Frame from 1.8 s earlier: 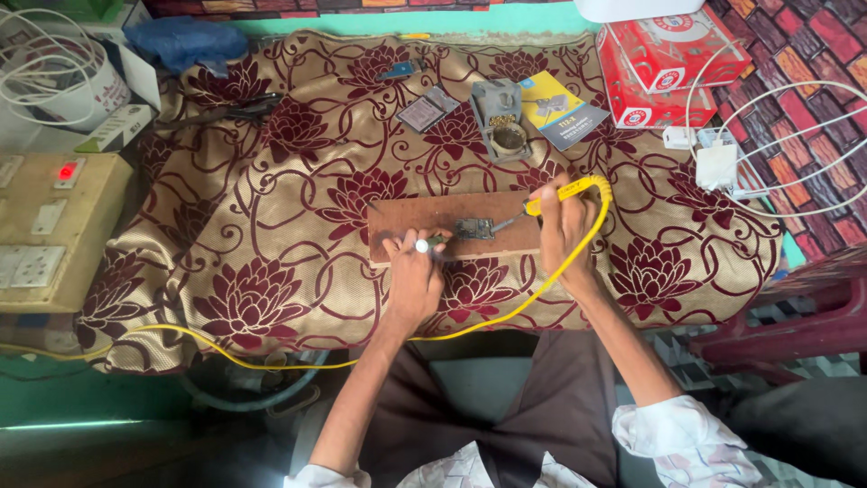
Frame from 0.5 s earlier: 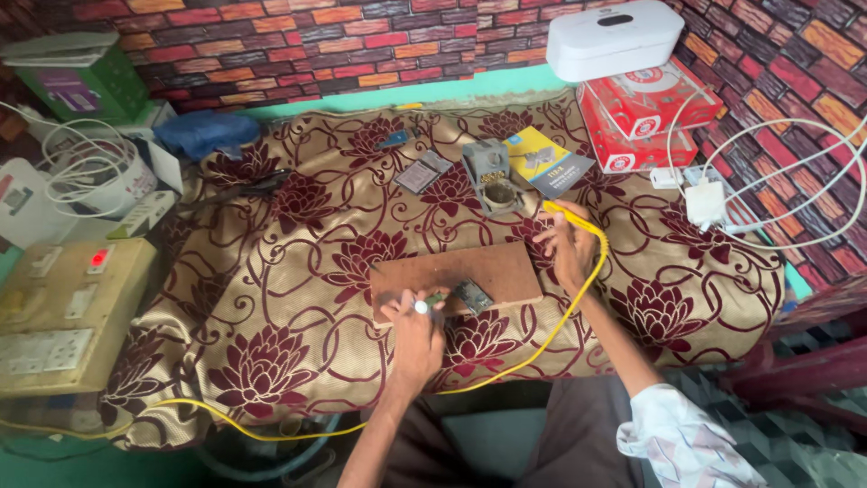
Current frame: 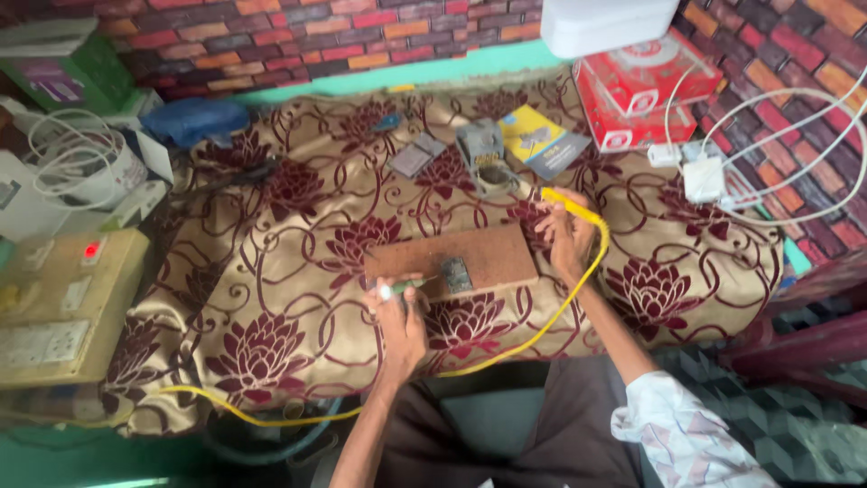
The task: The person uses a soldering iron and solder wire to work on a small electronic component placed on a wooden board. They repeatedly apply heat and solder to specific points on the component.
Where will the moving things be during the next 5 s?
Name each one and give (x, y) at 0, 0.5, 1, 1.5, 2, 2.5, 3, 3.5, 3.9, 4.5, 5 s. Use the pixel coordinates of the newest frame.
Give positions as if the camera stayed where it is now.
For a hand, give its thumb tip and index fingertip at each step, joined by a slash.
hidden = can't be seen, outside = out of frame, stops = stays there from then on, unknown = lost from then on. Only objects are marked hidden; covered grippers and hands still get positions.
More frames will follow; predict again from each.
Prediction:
yellow soldering iron: (555, 198) (568, 222) (585, 240) (558, 245) (561, 256) (551, 264) (558, 272) (558, 273) (578, 254) (558, 268) (565, 270)
green and white screwdriver: (401, 286) (429, 283) (439, 261) (382, 270) (401, 277) (409, 284) (412, 287) (406, 288) (409, 281) (408, 291) (415, 290)
small circuit board: (455, 275) (458, 271) (478, 268) (458, 271) stops
left hand: (411, 288)/(419, 281) (437, 284)/(450, 282) (440, 276)/(445, 254) (393, 271)/(399, 261) (408, 279)/(420, 286) (417, 298)/(429, 293) (421, 310)/(434, 302) (416, 307)/(412, 290) (419, 297)/(414, 282) (420, 300)/(419, 285) (426, 299)/(427, 284)
right hand: (557, 196)/(553, 182) (578, 223)/(573, 209) (594, 238)/(585, 225) (581, 240)/(558, 237) (582, 249)/(563, 249) (573, 258)/(556, 254) (582, 265)/(565, 266) (588, 265)/(563, 264) (607, 240)/(581, 249) (558, 262)/(554, 259) (583, 261)/(573, 264)

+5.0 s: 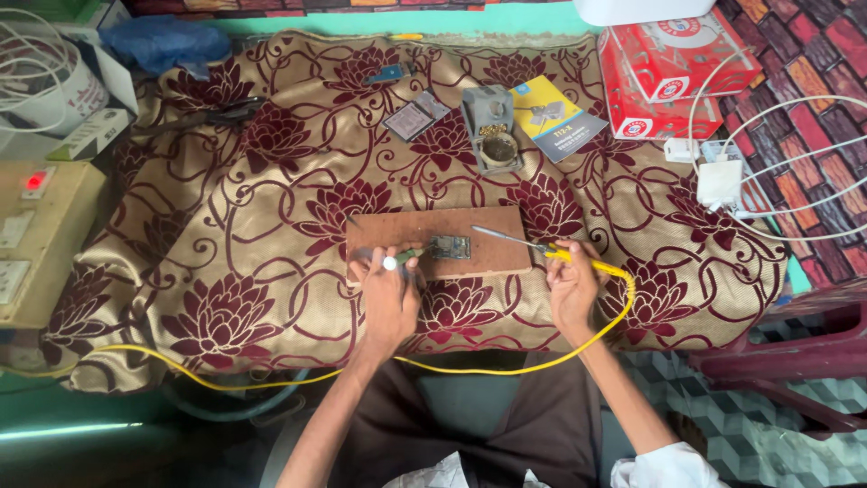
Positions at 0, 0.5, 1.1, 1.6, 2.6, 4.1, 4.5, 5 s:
yellow soldering iron: (558, 253) (550, 261) (551, 262) (527, 211) (559, 240) (544, 177) (558, 228) (544, 243)
green and white screwdriver: (402, 258) (402, 257) (408, 257) (419, 257) (420, 256) (402, 250) (394, 250) (394, 249)
right hand: (578, 247)/(567, 248) (562, 255)/(557, 255) (564, 250)/(556, 255) (529, 194)/(540, 209) (576, 245)/(570, 235) (539, 183)/(545, 175) (582, 226)/(563, 217) (546, 234)/(543, 241)

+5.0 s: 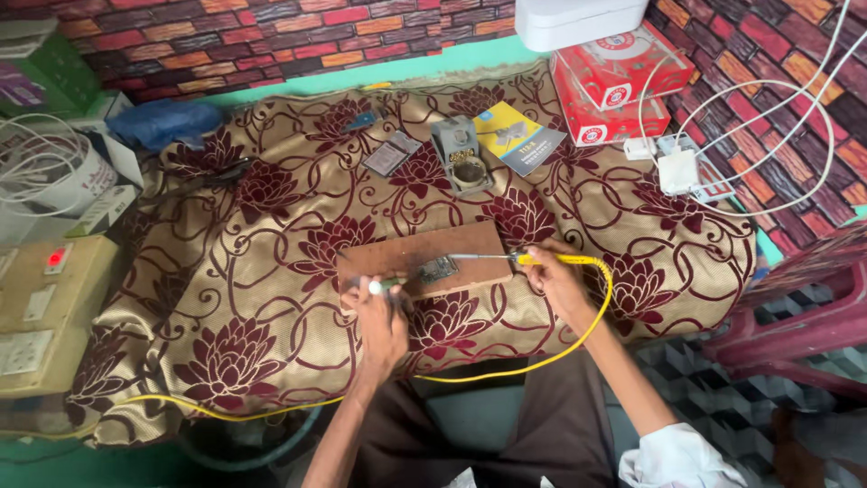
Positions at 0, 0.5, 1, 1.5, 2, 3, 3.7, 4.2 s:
yellow soldering iron: (531, 259) (536, 262) (535, 270) (530, 274) (531, 256) (530, 256) (546, 236) (529, 201)
green and white screwdriver: (387, 283) (394, 287) (390, 291) (382, 292) (375, 296) (406, 270) stops
left hand: (395, 301)/(398, 283) (400, 295)/(413, 304) (399, 303)/(406, 290) (395, 306)/(395, 290) (367, 305)/(385, 276) (446, 418)/(480, 380) (436, 414)/(449, 362) (432, 451)/(431, 414)
right hand: (531, 250)/(530, 257) (537, 255)/(547, 266) (536, 261)/(547, 272) (532, 265)/(541, 275) (532, 243)/(541, 252) (532, 242)/(537, 242) (564, 225)/(553, 227) (519, 199)/(522, 190)

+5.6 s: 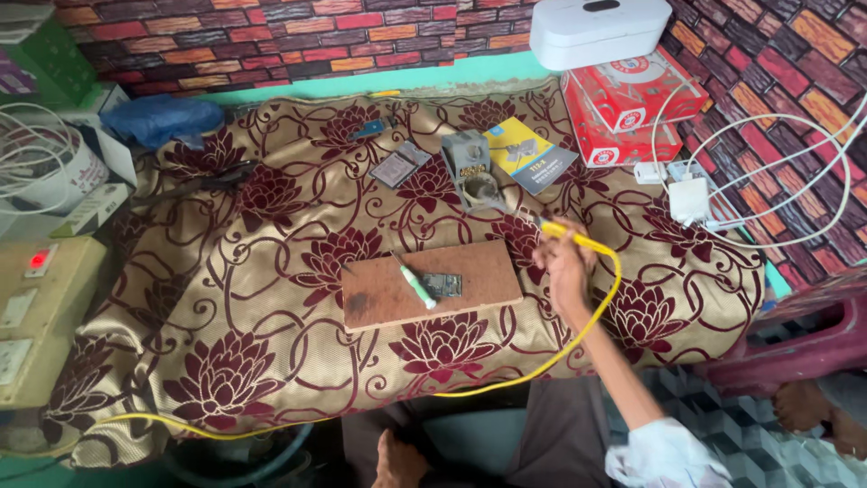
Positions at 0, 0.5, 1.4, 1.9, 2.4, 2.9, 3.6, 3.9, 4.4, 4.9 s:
yellow soldering iron: (553, 229) (542, 269) (528, 258) (529, 261) (528, 259) (529, 258) (532, 263) (531, 263) (535, 273) (536, 277)
green and white screwdriver: (415, 283) (415, 283) (400, 283) (397, 292) (382, 278) (385, 279) (390, 290) (392, 292) (399, 299) (402, 303)
left hand: (431, 470)/(419, 440) (430, 481)/(416, 452) (396, 318)/(402, 293) (381, 296)/(395, 286) (360, 272)/(373, 267) (377, 274)/(384, 257) (384, 287)/(382, 257) (390, 287)/(384, 255) (397, 296)/(399, 268) (396, 299)/(406, 290)
right hand: (571, 227)/(557, 219) (561, 252)/(544, 259) (544, 244)/(527, 249) (541, 243)/(530, 251) (544, 239)/(530, 250) (547, 238)/(529, 250) (546, 244)/(529, 255) (546, 246)/(530, 257) (547, 257)/(535, 266) (547, 265)/(534, 272)

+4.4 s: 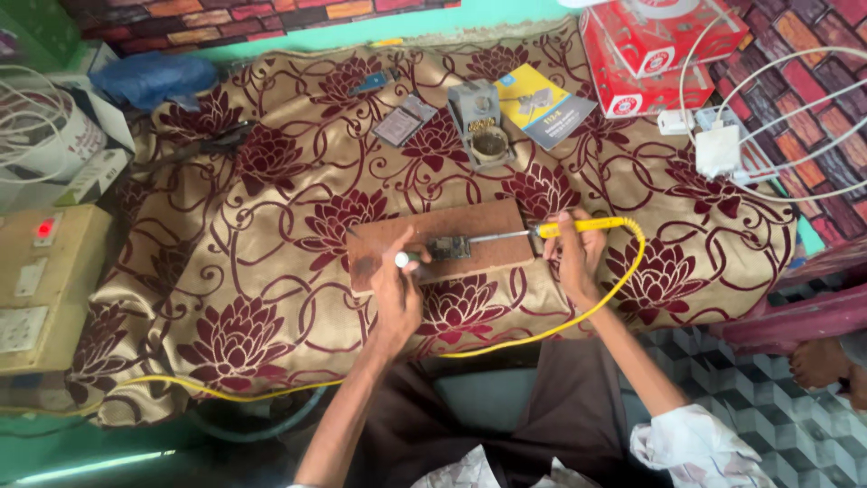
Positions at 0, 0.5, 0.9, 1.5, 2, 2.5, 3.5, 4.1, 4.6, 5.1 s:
yellow soldering iron: (550, 230) (550, 235) (550, 236) (539, 238) (537, 240) (540, 241) (535, 250) (539, 253) (541, 255) (562, 224)
green and white screwdriver: (409, 259) (411, 264) (407, 261) (396, 265) (394, 267) (395, 263) (389, 265) (395, 264) (396, 263) (400, 253)
left hand: (408, 257)/(409, 228) (406, 260)/(416, 251) (402, 265)/(412, 252) (390, 265)/(401, 258) (390, 265)/(397, 258) (391, 265)/(398, 257) (382, 265)/(392, 258) (386, 268)/(397, 259) (388, 266)/(399, 260) (394, 257)/(404, 246)
right hand: (563, 214)/(550, 223) (563, 222)/(549, 230) (569, 224)/(552, 230) (551, 224)/(539, 231) (545, 228)/(537, 236) (550, 226)/(539, 236) (549, 235)/(542, 252) (553, 239)/(543, 249) (555, 243)/(545, 252) (581, 210)/(562, 213)

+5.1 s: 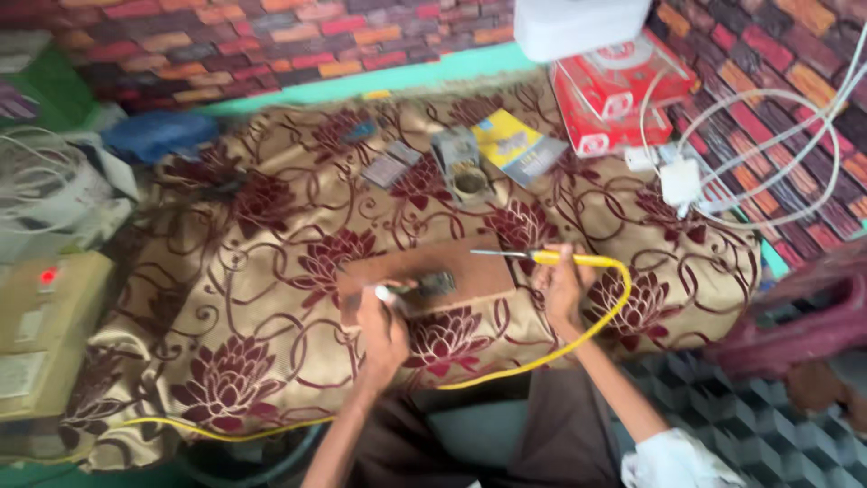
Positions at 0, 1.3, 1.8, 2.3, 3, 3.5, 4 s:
yellow soldering iron: (547, 258) (545, 209) (536, 257) (531, 265) (540, 256) (532, 260) (512, 255)
green and white screwdriver: (393, 291) (397, 262) (377, 269) (383, 279) (396, 275) stops
left hand: (386, 295)/(396, 284) (391, 268)/(394, 254) (367, 271)/(378, 262) (376, 275)/(387, 272) (392, 280)/(399, 271) (392, 277)/(399, 270) (397, 273)/(403, 269)
right hand: (564, 244)/(547, 247) (552, 204)/(545, 196) (559, 243)/(537, 245) (552, 252)/(532, 255) (564, 243)/(540, 245) (545, 245)/(530, 249) (518, 241)/(520, 255)

